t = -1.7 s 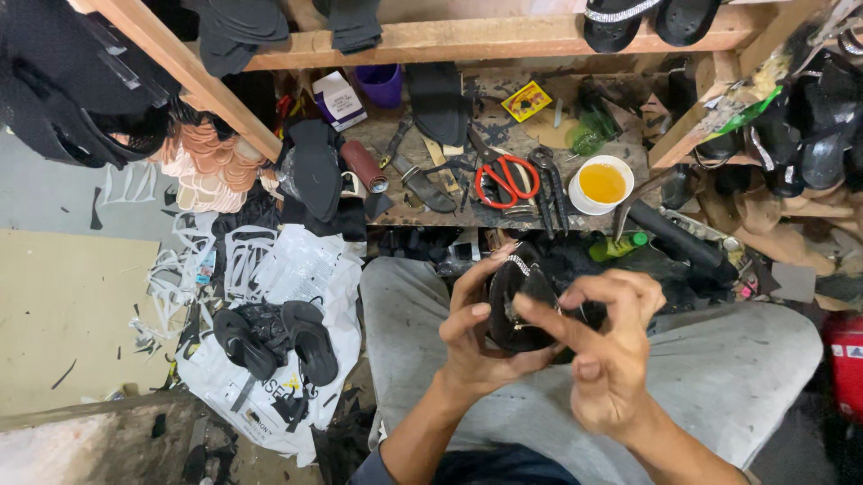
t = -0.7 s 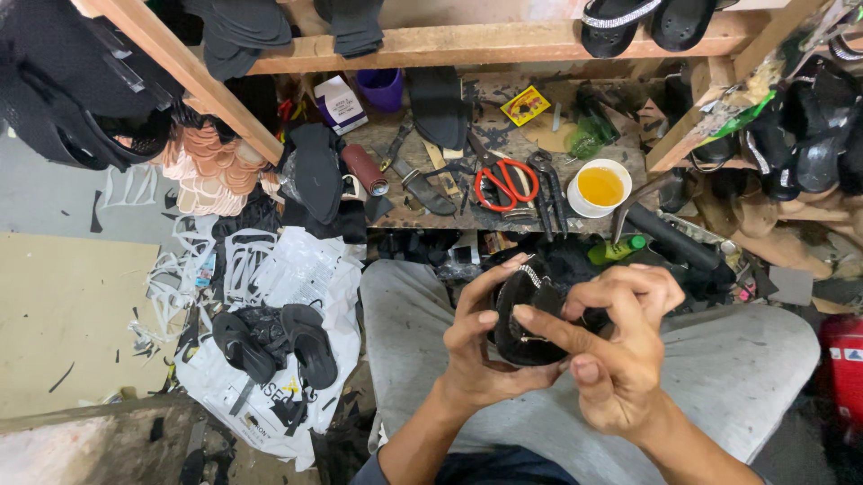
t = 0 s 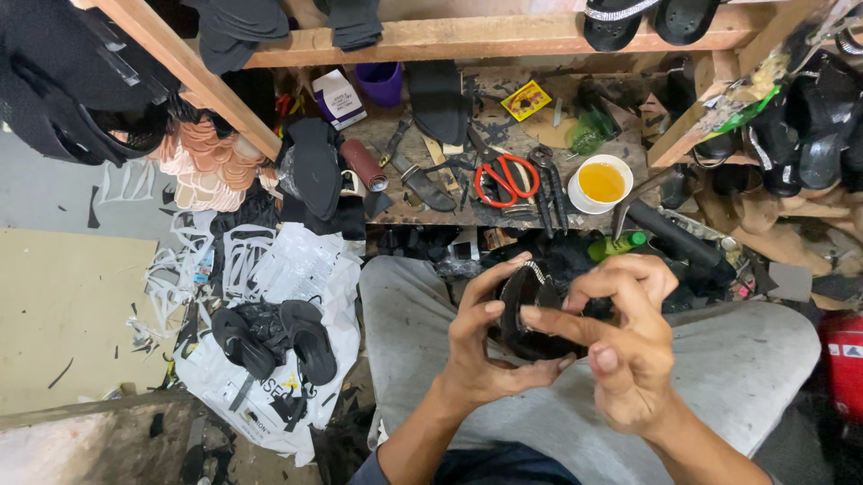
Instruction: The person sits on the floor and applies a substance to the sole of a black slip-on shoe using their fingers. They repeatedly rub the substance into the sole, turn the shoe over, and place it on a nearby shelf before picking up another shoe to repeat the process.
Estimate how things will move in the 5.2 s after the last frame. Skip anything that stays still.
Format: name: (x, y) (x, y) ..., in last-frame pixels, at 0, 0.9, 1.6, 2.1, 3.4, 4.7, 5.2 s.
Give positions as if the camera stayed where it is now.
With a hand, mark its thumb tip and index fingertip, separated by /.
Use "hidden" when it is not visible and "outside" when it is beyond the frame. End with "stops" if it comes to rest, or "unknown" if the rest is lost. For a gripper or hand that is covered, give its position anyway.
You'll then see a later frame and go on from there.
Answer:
black slip-on shoe with rhinestone strap: (530, 313) (539, 346) (536, 352) (539, 359) (504, 370) (494, 355) (481, 347)
left hand: (568, 363)/(500, 300) (556, 403)/(510, 285) (547, 401)/(520, 273) (544, 418)/(523, 282) (449, 402)/(499, 290) (446, 383)/(501, 291) (434, 375)/(487, 287)
right hand: (587, 351)/(534, 310) (564, 359)/(541, 303) (556, 345)/(544, 296) (565, 363)/(549, 310) outside/(535, 450) (530, 379)/(520, 326) (526, 377)/(517, 328)

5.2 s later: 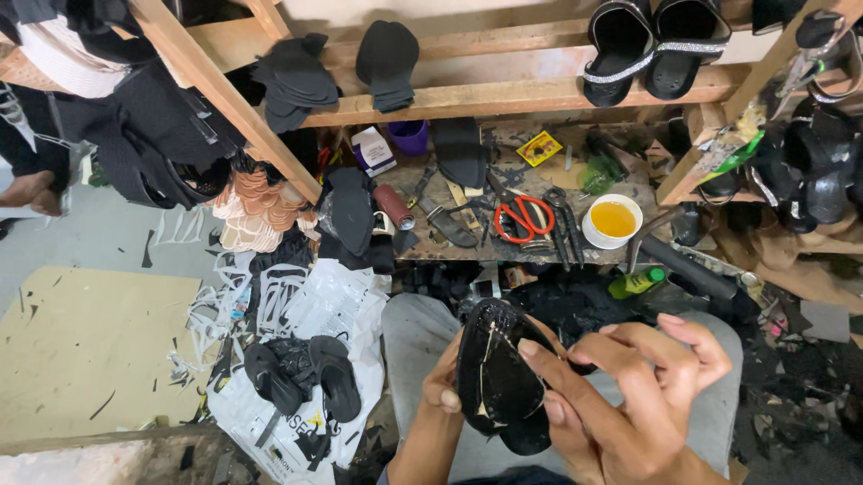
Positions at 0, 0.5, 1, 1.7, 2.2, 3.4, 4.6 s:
black slip-on shoe with rhinestone strap: (503, 375) (513, 382) (501, 358) (506, 352) (531, 357) (528, 371) (529, 368)
left hand: (458, 400)/(508, 317) (453, 381)/(510, 320) (446, 319)/(503, 300) (454, 319)/(485, 279) (501, 350)/(509, 280) (487, 361)/(518, 280) (493, 356)/(521, 287)
right hand: (543, 392)/(533, 345) (676, 390)/(706, 234) (632, 191)/(667, 143) (603, 222)/(618, 220) (547, 352)/(533, 266) (561, 360)/(547, 293) (564, 318)/(551, 281)

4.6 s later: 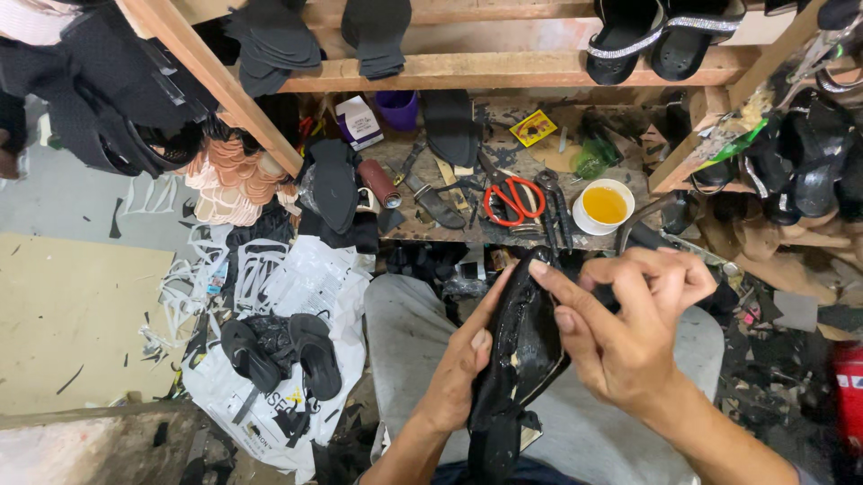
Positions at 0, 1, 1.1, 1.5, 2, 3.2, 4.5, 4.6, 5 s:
black slip-on shoe with rhinestone strap: (515, 356) (492, 319) (503, 323) (499, 331) stops
left hand: (480, 343)/(509, 272) (461, 315)/(509, 299) (468, 314)/(514, 302) (472, 304)/(501, 301) (471, 298)/(514, 304) (472, 294)/(506, 300) (471, 300)/(488, 282) (473, 305)/(489, 286) (465, 304)/(480, 288)
right hand: (553, 306)/(542, 267) (612, 241)/(590, 233) (597, 324)/(562, 275) (526, 346)/(507, 274) (535, 331)/(507, 271) (537, 354)/(502, 312) (538, 334)/(503, 274) (539, 331)/(501, 273) (524, 372)/(493, 320)

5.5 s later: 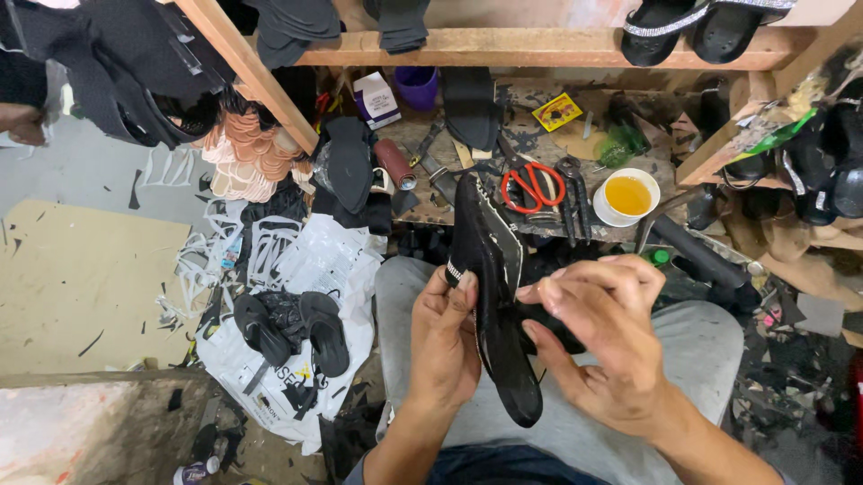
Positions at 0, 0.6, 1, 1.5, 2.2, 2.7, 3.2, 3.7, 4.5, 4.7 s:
black slip-on shoe with rhinestone strap: (494, 299) (496, 295) (504, 291) (500, 286) (449, 280) (418, 266) (423, 239) (430, 241) (425, 246) (423, 246)
red-handled scissors: (525, 176) (525, 176) (525, 176) (525, 176) (525, 176) (526, 176) (532, 336) (520, 338) (516, 346) (511, 346)
left hand: (464, 281)/(474, 267) (470, 277)/(478, 272) (470, 276)/(486, 263) (461, 269)/(478, 252) (430, 280)/(432, 281) (407, 271)/(405, 273) (440, 260)/(431, 268) (443, 264)/(433, 276) (434, 268)/(427, 276) (428, 267)/(424, 275)
right hand: (531, 323)/(543, 280) (508, 320)/(539, 284) (536, 292)/(588, 216) (537, 293)/(577, 214) (571, 202)/(630, 139) (541, 191)/(563, 111) (528, 384)/(556, 279) (509, 392)/(530, 282) (514, 382)/(516, 296) (508, 379)/(510, 297)

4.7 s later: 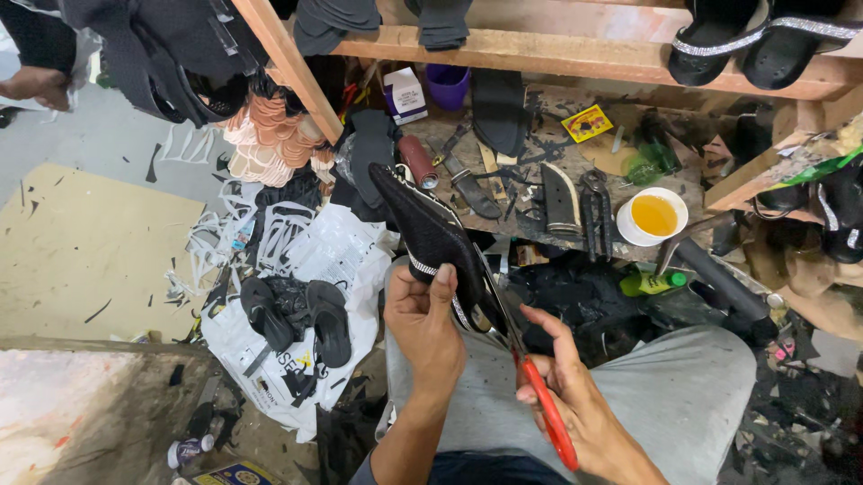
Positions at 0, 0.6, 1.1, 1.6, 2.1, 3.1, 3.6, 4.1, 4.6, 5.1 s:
black slip-on shoe with rhinestone strap: (441, 248) (441, 249) (448, 259) (459, 284) (493, 295) (535, 324) (534, 323) (528, 325) (522, 321) (468, 257)
red-handled scissors: (525, 358) (522, 352) (571, 210) (567, 197) stops
left hand: (444, 270)/(439, 277) (450, 280)/(441, 287) (416, 269)/(428, 249) (414, 270)/(461, 261) (443, 292)/(482, 269) (497, 292)/(527, 295) (496, 293)/(523, 303) (491, 291)/(514, 299) (485, 285)/(510, 298) (472, 272)/(480, 267)
right hand: (515, 390)/(523, 307) (518, 386)/(528, 301) (573, 223)/(630, 160) (627, 208)/(669, 158) (636, 223)/(653, 219) (569, 370)/(554, 286) (566, 395)/(540, 315) (540, 397)/(526, 334) (530, 395)/(514, 336) (524, 370)/(508, 321)

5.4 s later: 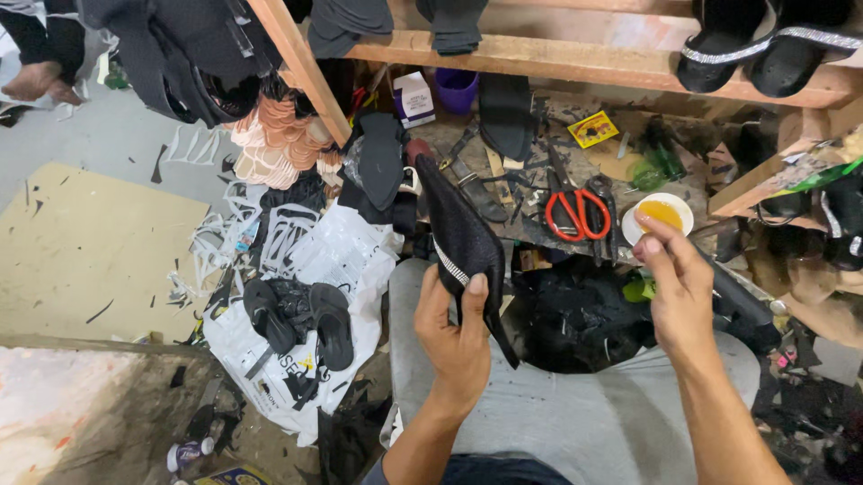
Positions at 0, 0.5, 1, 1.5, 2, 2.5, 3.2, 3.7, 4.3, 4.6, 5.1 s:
black slip-on shoe with rhinestone strap: (465, 252) (467, 296) (515, 284) (509, 278) (505, 276) (512, 277) (508, 277) (503, 286) (508, 276) (503, 267) (485, 272)
left hand: (477, 279)/(476, 269) (434, 280)/(465, 278) (475, 258)/(510, 256) (470, 262)/(504, 269) (463, 260)/(496, 261) (471, 255)/(504, 252) (468, 255)/(501, 249) (472, 251)/(500, 254) (466, 328)/(489, 279) (494, 313)/(489, 263) (457, 270)/(464, 273)
right hand: (647, 248)/(637, 224) (633, 229)/(644, 224) (573, 362)/(545, 309) (507, 370)/(510, 297) (508, 361)/(504, 304) (513, 365)/(506, 307) (523, 407)/(497, 347) (601, 323)/(606, 270) (591, 313)/(586, 252) (567, 331)/(548, 283) (620, 251)/(637, 219)

